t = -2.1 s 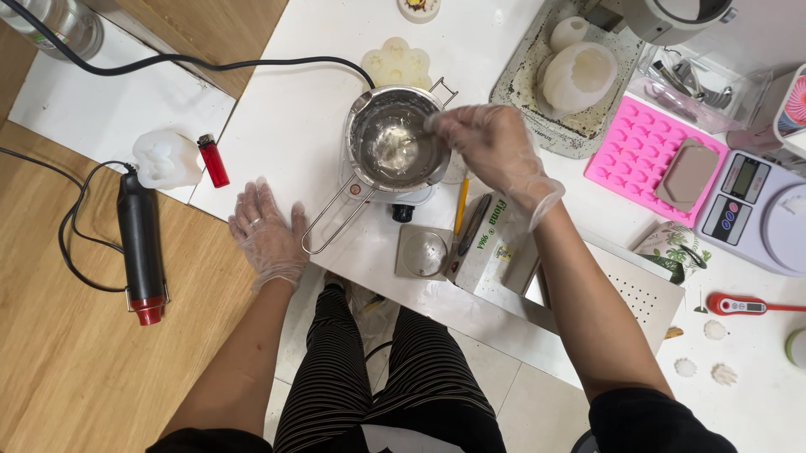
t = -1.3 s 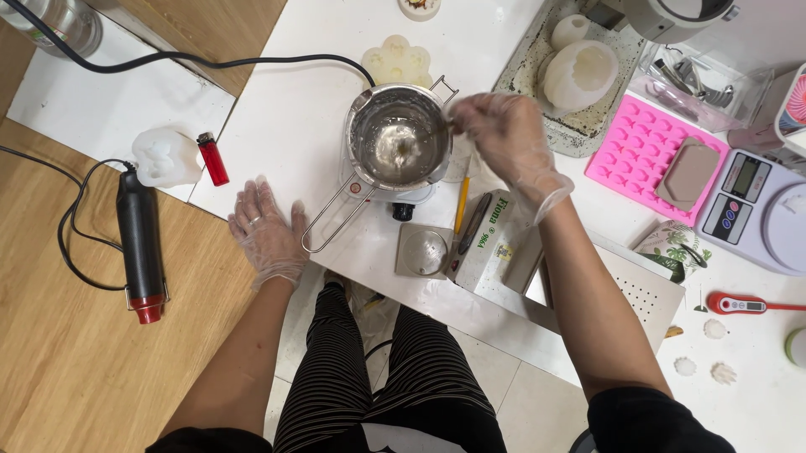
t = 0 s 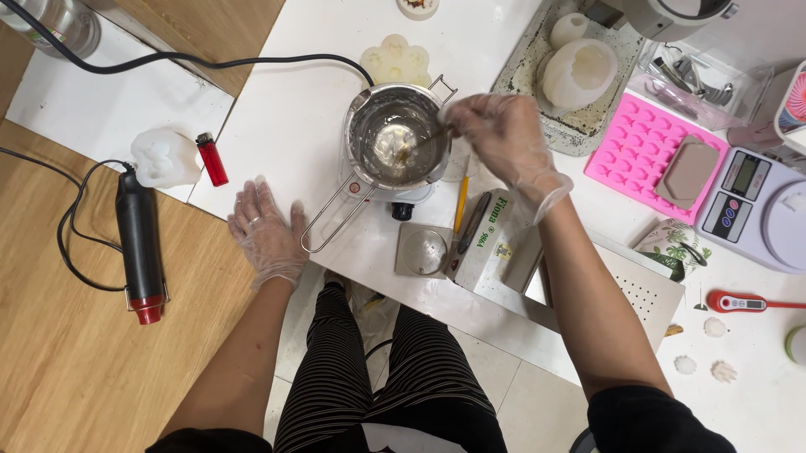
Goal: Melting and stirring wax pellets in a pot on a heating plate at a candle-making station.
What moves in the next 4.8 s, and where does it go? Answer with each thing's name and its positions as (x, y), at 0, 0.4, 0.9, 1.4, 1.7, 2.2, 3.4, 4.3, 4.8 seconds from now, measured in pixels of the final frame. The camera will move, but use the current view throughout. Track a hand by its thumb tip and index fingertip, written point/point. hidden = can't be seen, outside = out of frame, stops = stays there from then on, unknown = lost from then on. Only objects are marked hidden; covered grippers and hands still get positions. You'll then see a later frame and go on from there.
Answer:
thin gold stirring spoon: (426, 142) (427, 121) (411, 150) (427, 123) (428, 133) (413, 146) (426, 118) (413, 129) (420, 164)
right hand: (449, 115)/(444, 115) (454, 111)/(447, 111) (441, 125)/(434, 121) (457, 113)/(450, 112) (453, 115)/(448, 115) (446, 121)/(440, 118) (456, 107)/(451, 108) (430, 136)/(423, 128) (453, 147)/(452, 140)

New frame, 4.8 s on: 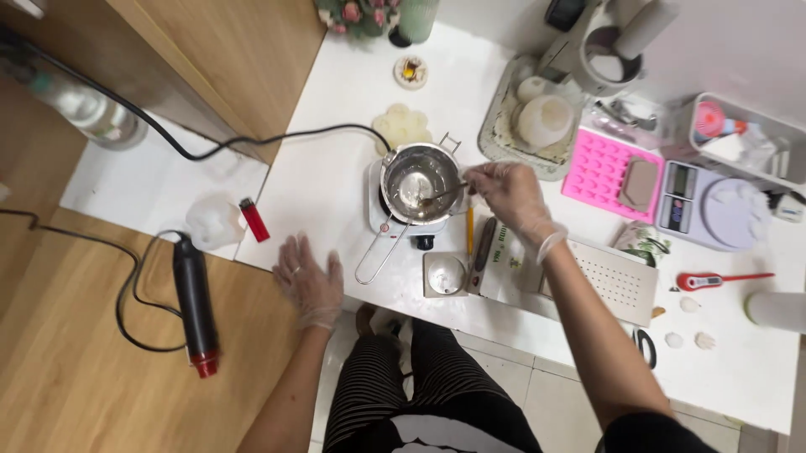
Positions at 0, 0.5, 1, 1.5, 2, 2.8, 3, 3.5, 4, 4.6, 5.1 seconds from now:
thin gold stirring spoon: (445, 194) (439, 175) (440, 180) (428, 192) (433, 183) stops
large white rounded silicone mold: (545, 121) (545, 121) (545, 121) (545, 121) (545, 121) (528, 123) (525, 123) (528, 125) (521, 130) stops
left hand: (335, 251)/(301, 231) (315, 310)/(307, 294) (346, 267)/(331, 253) (368, 248)/(349, 236) (369, 240)/(358, 237) (362, 245)/(353, 245) (366, 244)/(355, 244) (369, 237)/(354, 240) (398, 171)/(380, 162) (514, 104)/(500, 123) (515, 103)/(501, 118)
right hand: (469, 177)/(466, 173) (463, 174)/(456, 168) (458, 176)/(453, 175) (449, 179)/(440, 178) (473, 169)/(478, 145) (504, 140)/(546, 111) (507, 139)/(541, 108) (516, 142)/(541, 108) (534, 138)/(536, 128) (535, 135)/(531, 132) (540, 133)/(536, 128)

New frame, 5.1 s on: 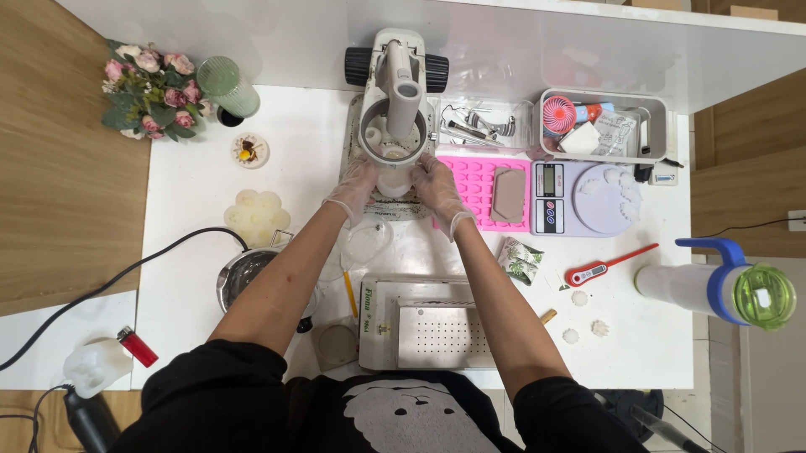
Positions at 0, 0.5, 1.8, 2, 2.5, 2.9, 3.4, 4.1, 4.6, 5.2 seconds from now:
steel melting pot with wire handle: (247, 279) (247, 279) (247, 279) (247, 279) (275, 294) (296, 257) (343, 180) (341, 169) stops
thin gold stirring spoon: (294, 283) (294, 283) (294, 283) (294, 283) (315, 286) (336, 261) (363, 210) (367, 197) stops
left hand: (379, 142)/(379, 152) (378, 149)/(375, 160) (252, 315)/(286, 332) (257, 313)/(288, 337) (284, 338)/(286, 355) (304, 306)/(302, 326) (354, 229)/(352, 243) (357, 224)/(361, 237) stops
right hand: (414, 167)/(413, 157) (416, 164)/(413, 154) (349, 259)/(357, 231) (322, 257)/(334, 229) (343, 265)/(346, 258) (371, 259)/(374, 256) (392, 220)/(394, 214) (378, 211)/(381, 206) stops

